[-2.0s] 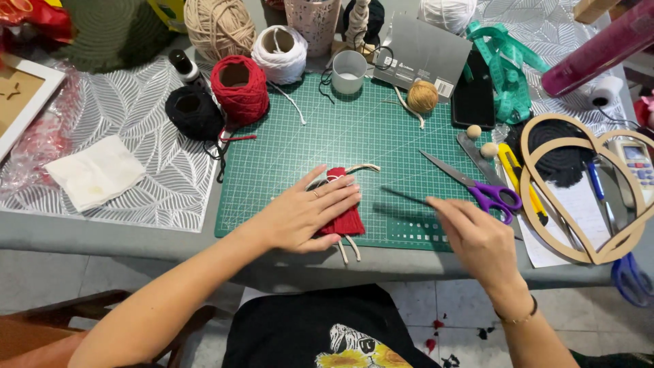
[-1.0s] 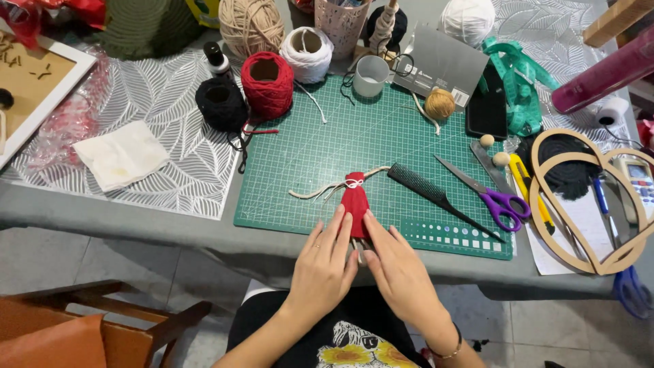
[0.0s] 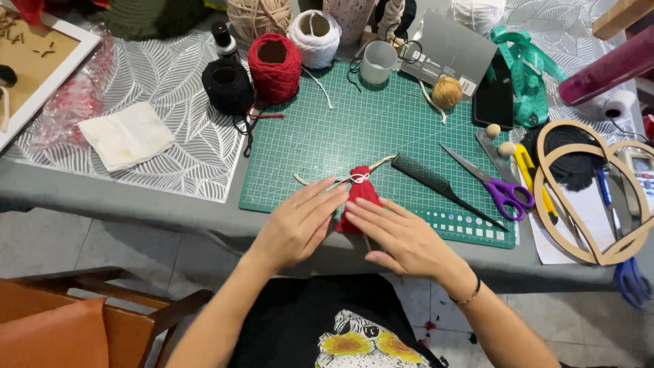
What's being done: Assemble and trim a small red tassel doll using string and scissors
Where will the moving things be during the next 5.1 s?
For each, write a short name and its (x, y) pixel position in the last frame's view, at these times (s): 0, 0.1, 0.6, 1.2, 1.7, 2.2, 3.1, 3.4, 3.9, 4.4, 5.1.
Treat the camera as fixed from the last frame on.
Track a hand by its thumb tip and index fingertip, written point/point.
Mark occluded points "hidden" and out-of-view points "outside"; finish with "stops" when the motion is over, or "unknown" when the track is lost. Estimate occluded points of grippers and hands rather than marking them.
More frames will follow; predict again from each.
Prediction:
red tassel doll: (361, 196) (364, 197) (361, 197) (369, 207) (366, 200) (371, 206) (372, 202) stops
left hand: (337, 219)/(352, 196) (347, 209)/(368, 182) (336, 183)/(366, 174) (354, 195)/(372, 180) (357, 236)/(365, 230) (362, 267)/(371, 205) (375, 274)/(388, 214) (381, 280)/(398, 222) (381, 278)/(398, 222) (382, 280)/(401, 231) (382, 284)/(402, 232)
right hand: (365, 256)/(350, 214) (361, 263)/(347, 221) (354, 236)/(341, 222) (386, 254)/(383, 248) (384, 242)/(375, 215) (417, 257)/(413, 240) (403, 294)/(416, 293) (395, 246)/(408, 244) (407, 275)/(413, 281) (395, 248)/(398, 246) (401, 279)/(405, 275)

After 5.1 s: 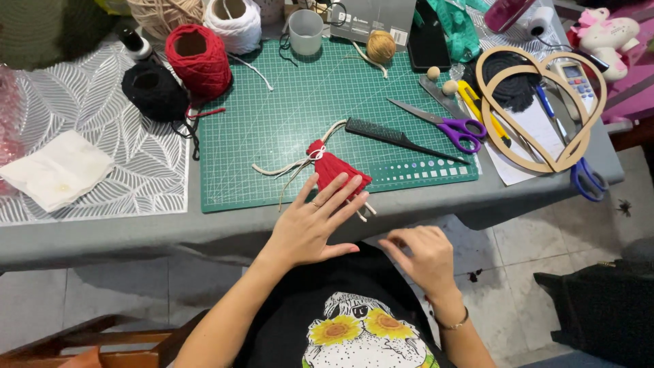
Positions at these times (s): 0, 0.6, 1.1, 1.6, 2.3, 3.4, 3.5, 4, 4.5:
red tassel doll: (335, 170) (333, 176) (329, 175) (330, 182) (328, 173) (323, 165) (326, 170) stops
left hand: (364, 250)/(369, 194) (353, 247)/(331, 204) (289, 172)/(281, 160) (301, 168)/(295, 161) (311, 163)/(305, 158) (338, 184)/(338, 174) (324, 184)/(325, 176) (323, 157)/(313, 157) (310, 153)/(304, 157)
right hand: (384, 241)/(387, 236) (372, 216)/(358, 193) (325, 153)/(323, 145) (303, 153)/(310, 151) (340, 170)/(335, 168) (336, 165)/(327, 163) (336, 167)/(328, 164) (338, 164)/(334, 166) (341, 166)/(334, 167)

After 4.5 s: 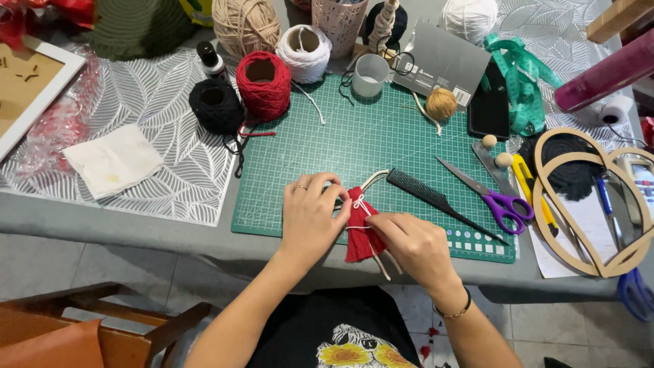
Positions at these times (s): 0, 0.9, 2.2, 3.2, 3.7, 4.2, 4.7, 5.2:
left hand: (348, 199)/(341, 202) (353, 198)/(347, 199) (355, 195)/(360, 201) (357, 194)/(358, 199) (349, 202)/(359, 202) (353, 201)/(351, 196) (351, 191)/(348, 189) (349, 202)/(346, 189)
right hand: (377, 222)/(369, 221) (377, 228)/(370, 226) (383, 269)/(395, 265) (365, 221)/(375, 220) (377, 222)/(380, 220) (380, 212)/(375, 203) (373, 213)/(366, 199) (372, 197)/(359, 190)

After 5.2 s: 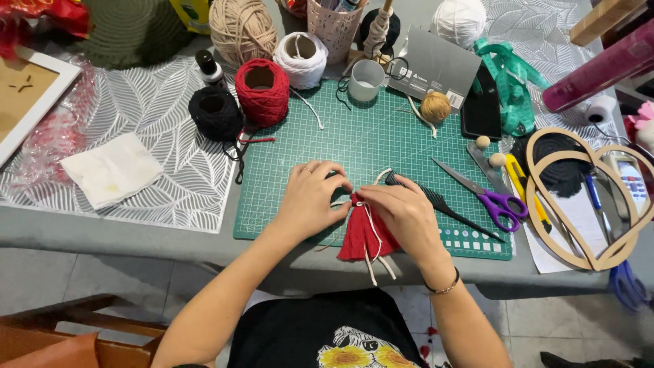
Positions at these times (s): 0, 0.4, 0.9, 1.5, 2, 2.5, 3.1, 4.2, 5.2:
red tassel doll: (364, 228) (365, 227) (370, 227) (371, 231) (372, 236) (375, 239) (376, 241) (385, 256) (384, 257)
left hand: (349, 205)/(346, 192) (353, 203)/(350, 195) (363, 206)/(367, 192) (369, 211)/(372, 206) (379, 214)/(381, 208) (379, 213)/(384, 210) (379, 215)/(386, 210) (397, 232)/(404, 224) (396, 223)/(394, 221)
right hand: (371, 200)/(359, 193) (373, 202)/(372, 193) (380, 207)/(375, 192) (383, 212)/(378, 197) (389, 217)/(387, 204) (388, 218)/(398, 206) (390, 220)/(401, 211) (402, 227)/(423, 216) (404, 229)/(423, 221)

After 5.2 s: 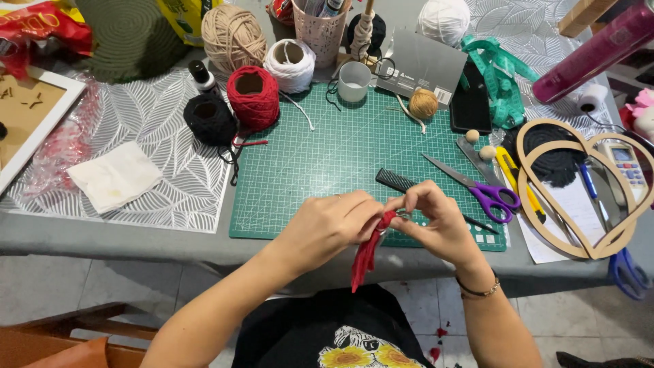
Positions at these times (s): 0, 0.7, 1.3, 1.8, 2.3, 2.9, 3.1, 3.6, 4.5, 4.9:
red tassel doll: (369, 248) (376, 244) (367, 247) (365, 249) (369, 249) (371, 238) (368, 233) (368, 223) stops
left hand: (376, 214)/(375, 212) (389, 210)/(395, 203) (387, 229)/(391, 220) (388, 223)/(389, 221) (388, 217)/(385, 213) (366, 204)/(369, 204) (377, 205)/(376, 199) (372, 200)/(371, 189) (362, 197)/(363, 189) (360, 197)/(364, 189)
right hand: (390, 222)/(407, 213) (403, 219)/(431, 215) (402, 224)/(430, 221) (396, 225)/(424, 225) (387, 223)/(383, 220) (391, 212)/(385, 201) (387, 210)/(384, 197) (392, 204)/(385, 191) (388, 198)/(378, 191) (388, 200)/(379, 192)

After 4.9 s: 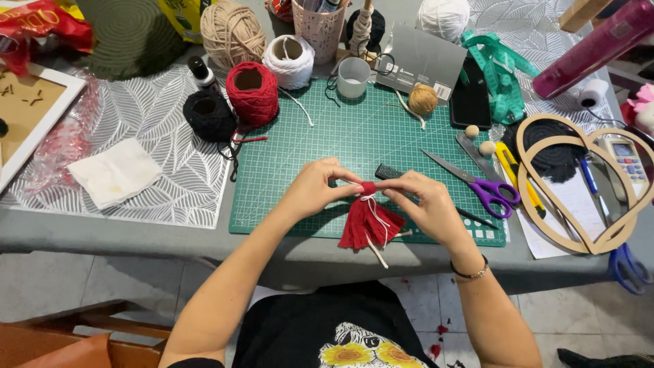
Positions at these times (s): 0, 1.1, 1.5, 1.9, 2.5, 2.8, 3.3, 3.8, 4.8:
red tassel doll: (369, 218) (372, 217) (373, 219) (374, 226) (379, 234) (387, 221) (380, 221) stops
left hand: (360, 191)/(363, 184) (364, 185)/(363, 186) (369, 193)/(364, 190) (369, 206)/(367, 198) (376, 221)/(377, 211) (377, 210)/(377, 200) (365, 195)/(361, 221) (367, 208)/(368, 208) (369, 206)/(366, 200)
right hand: (388, 193)/(379, 186) (385, 195)/(384, 183) (390, 195)/(387, 183) (398, 200)/(391, 191) (399, 201)/(395, 198) (383, 191)/(378, 189) (392, 185)/(390, 180) (394, 184)/(390, 182) (395, 190)/(391, 186)

